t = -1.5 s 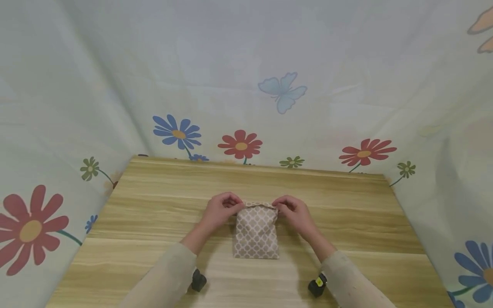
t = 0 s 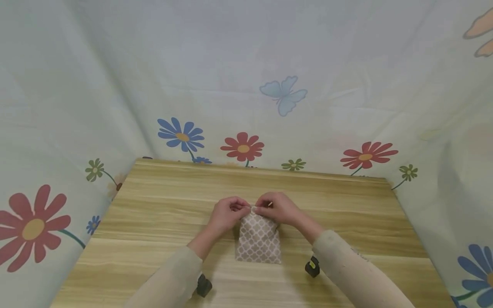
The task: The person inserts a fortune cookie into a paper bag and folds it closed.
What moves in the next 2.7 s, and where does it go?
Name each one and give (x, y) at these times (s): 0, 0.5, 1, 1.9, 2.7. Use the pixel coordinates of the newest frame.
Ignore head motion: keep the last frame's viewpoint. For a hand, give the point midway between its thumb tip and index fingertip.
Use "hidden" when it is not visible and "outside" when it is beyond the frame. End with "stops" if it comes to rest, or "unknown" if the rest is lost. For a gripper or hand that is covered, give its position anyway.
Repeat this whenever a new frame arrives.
right hand: (251, 208) (257, 210) (260, 215) (266, 216) (267, 212)

